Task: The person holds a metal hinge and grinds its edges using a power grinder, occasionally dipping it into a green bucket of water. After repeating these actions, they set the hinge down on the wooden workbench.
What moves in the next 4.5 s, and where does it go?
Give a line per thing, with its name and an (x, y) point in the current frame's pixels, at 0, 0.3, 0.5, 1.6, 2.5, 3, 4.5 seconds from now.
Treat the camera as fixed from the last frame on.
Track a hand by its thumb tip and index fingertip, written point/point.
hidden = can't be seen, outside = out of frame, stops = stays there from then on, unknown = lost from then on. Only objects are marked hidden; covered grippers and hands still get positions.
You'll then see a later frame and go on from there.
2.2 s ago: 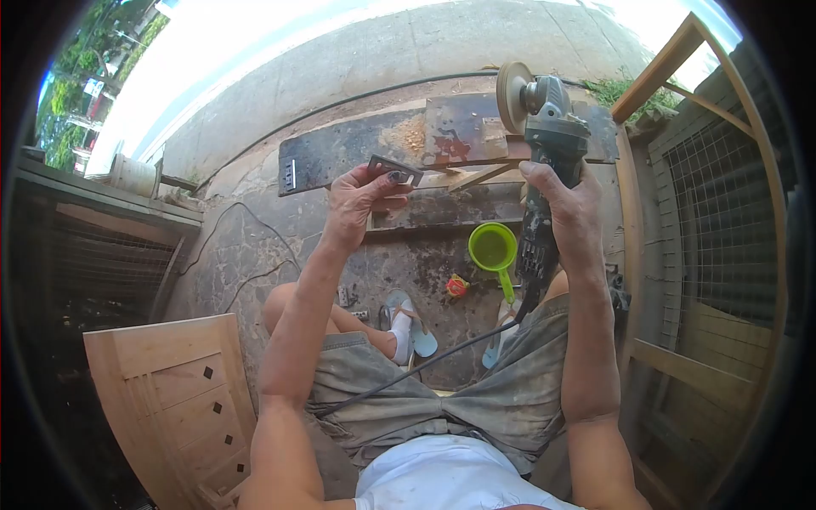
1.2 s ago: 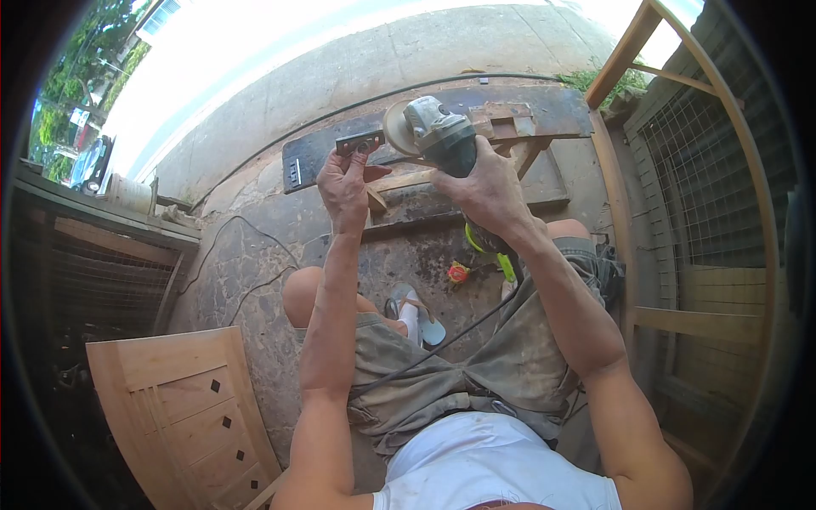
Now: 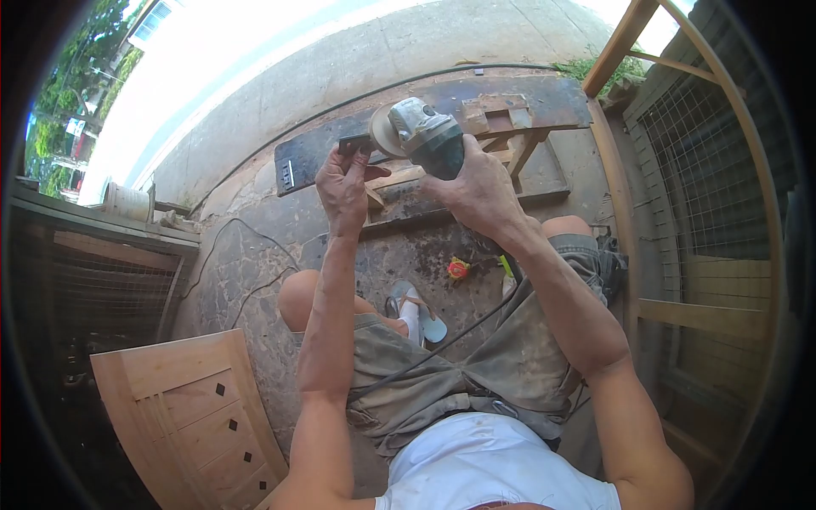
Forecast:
metal hinge: (356, 144) (357, 144) (358, 144) (360, 142) (370, 146) (373, 149) (320, 142)
angle grinder: (439, 149) (435, 150) (440, 149) (447, 149) (442, 150) (443, 150) (479, 133)
left hand: (366, 145)/(368, 141) (369, 145)/(372, 142) (366, 146)/(368, 141) (367, 145)/(369, 140) (382, 145)/(387, 139) (389, 146)/(391, 141) (312, 152)/(314, 127)
right hand: (429, 182)/(455, 154) (426, 184)/(452, 154) (432, 183)/(457, 155) (436, 177)/(461, 154) (431, 182)/(454, 155) (432, 181)/(455, 155) (460, 152)/(477, 137)

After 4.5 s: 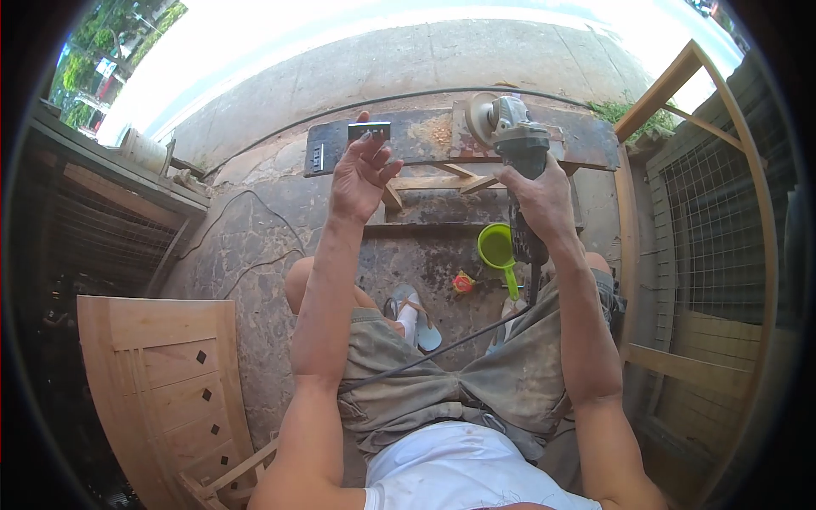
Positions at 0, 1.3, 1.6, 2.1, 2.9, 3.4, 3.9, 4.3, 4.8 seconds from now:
metal hinge: (369, 131) (369, 135) (371, 136) (374, 135) (380, 137) (491, 226) (487, 227) (483, 227) (366, 140)
angle grinder: (523, 157) (530, 153) (530, 154) (531, 154) (531, 156) (566, 166) (585, 150) (571, 148) (504, 155)
left hand: (359, 139)/(364, 115) (365, 139)/(370, 122) (367, 139)/(374, 125) (372, 139)/(378, 134) (375, 140)/(386, 127) (486, 235)/(484, 234) (502, 252)/(501, 255) (483, 236)/(479, 238) (371, 149)/(373, 141)
right hand: (503, 171)/(519, 160) (511, 169)/(521, 159) (511, 171)/(522, 161) (511, 170)/(522, 161) (513, 170)/(524, 160) (548, 161)/(554, 160) (570, 153)/(576, 162) (554, 151)/(557, 155) (485, 173)/(503, 160)

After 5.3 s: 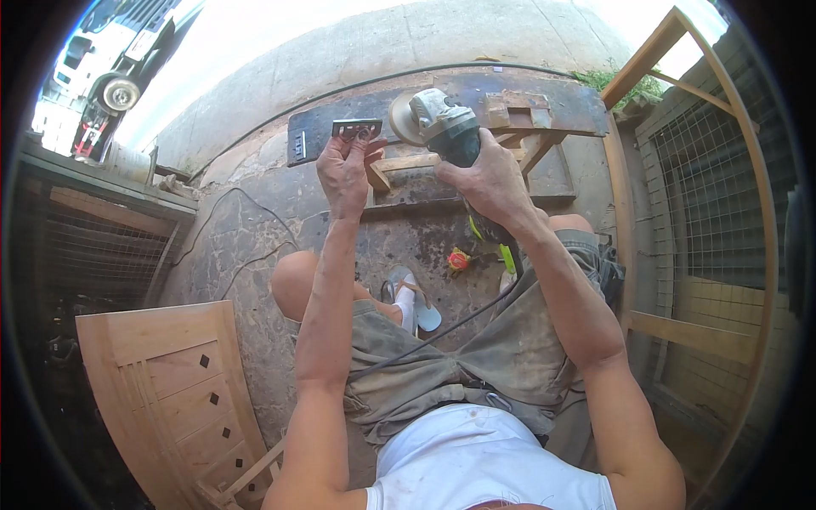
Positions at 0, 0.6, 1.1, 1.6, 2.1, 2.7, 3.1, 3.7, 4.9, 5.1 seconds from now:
metal hinge: (357, 127) (369, 124) (374, 125) (377, 124) (382, 127) (384, 127) (380, 124) (361, 122) (382, 123) (384, 128)
left hand: (363, 131)/(366, 125) (379, 129)/(379, 122) (385, 130)/(386, 125) (391, 131)/(394, 124) (402, 132)/(404, 123) (403, 132)/(407, 125) (393, 131)/(395, 122) (369, 125)/(369, 121) (393, 129)/(394, 120) (403, 132)/(406, 122)

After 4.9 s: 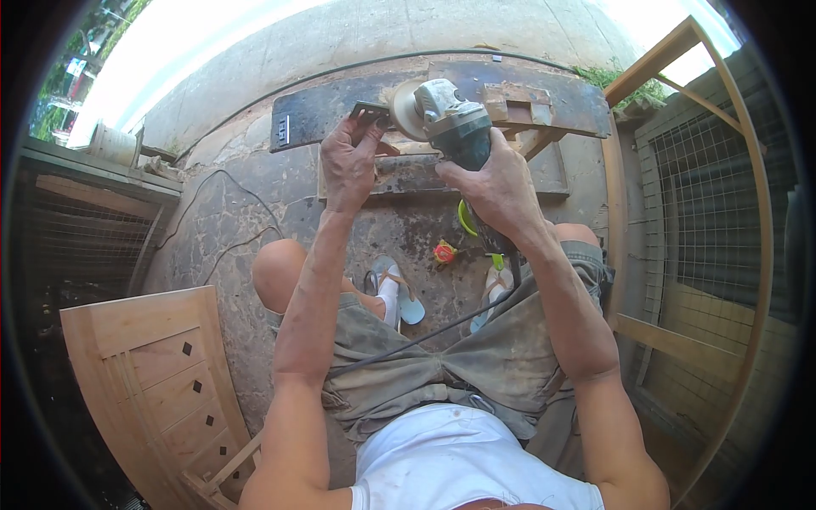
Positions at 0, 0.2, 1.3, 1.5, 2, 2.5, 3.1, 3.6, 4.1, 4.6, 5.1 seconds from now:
metal hinge: (371, 112) (374, 117) (349, 107) (329, 104) (329, 107) (333, 108) (351, 110) (368, 114) (372, 115) (331, 114) (370, 116)
angle grinder: (462, 138) (455, 136) (477, 133) (498, 124) (503, 124) (507, 122) (498, 126) (479, 133) (470, 136) (487, 127) (467, 135)
left hand: (383, 119)/(384, 109) (393, 123)/(398, 111) (356, 115)/(354, 98) (327, 114)/(328, 89) (326, 114)/(330, 96) (329, 115)/(335, 99) (356, 115)/(361, 105) (377, 121)/(382, 114) (384, 121)/(387, 114) (342, 117)/(345, 112) (383, 120)/(383, 118)
right hand: (448, 168)/(473, 147) (440, 167)/(464, 144) (463, 160)/(489, 146) (478, 147)/(497, 132) (486, 146)/(503, 131) (488, 145)/(504, 129) (480, 149)/(501, 134) (463, 162)/(490, 144) (457, 166)/(483, 146) (466, 152)/(492, 136) (453, 164)/(479, 144)

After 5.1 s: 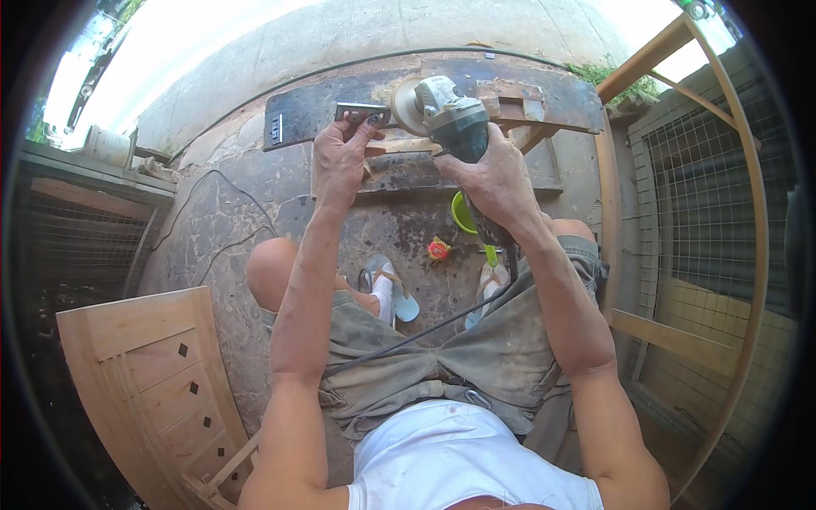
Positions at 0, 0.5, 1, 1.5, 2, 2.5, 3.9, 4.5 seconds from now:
metal hinge: (362, 113) (370, 115) (375, 118) (373, 117) (354, 110) (367, 112) (345, 111) (382, 160)
angle grinder: (459, 131) (455, 132) (452, 134) (450, 133) (469, 129) (452, 132) (508, 120) (509, 117)
left hand: (375, 117)/(375, 116) (387, 122)/(389, 118) (396, 124)/(400, 121) (392, 121)/(396, 119) (365, 115)/(368, 114) (386, 119)/(388, 118) (352, 115)/(355, 102) (380, 146)/(374, 132)
right hand: (444, 160)/(471, 140) (443, 161)/(469, 141) (439, 165)/(461, 143) (436, 164)/(459, 142) (452, 158)/(478, 142) (440, 163)/(463, 142) (489, 141)/(507, 127) (492, 138)/(511, 125)

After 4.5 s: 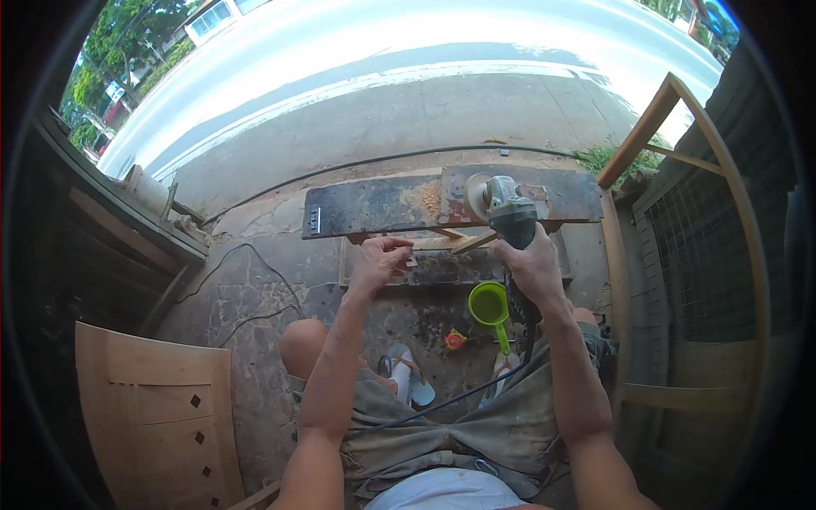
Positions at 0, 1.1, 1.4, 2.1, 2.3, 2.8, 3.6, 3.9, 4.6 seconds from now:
metal hinge: (408, 259) (404, 227) (423, 229) (416, 226) (410, 223) (394, 216) (385, 219) (390, 222) (402, 244)
angle grinder: (513, 223) (491, 232) (478, 234) (469, 237) (468, 238) (473, 239) (516, 223) stops
left hand: (407, 248)/(402, 234) (392, 226)/(398, 228) (410, 230)/(421, 231) (410, 228)/(422, 228) (404, 225)/(415, 226) (380, 217)/(390, 219) (378, 223)/(385, 207) (382, 222)/(388, 211) (408, 242)/(408, 235)
right hand: (498, 243)/(515, 229) (475, 253)/(499, 237) (464, 256)/(491, 239) (458, 261)/(481, 243) (458, 263)/(482, 242) (461, 264)/(488, 247) (499, 240)/(513, 228) stops

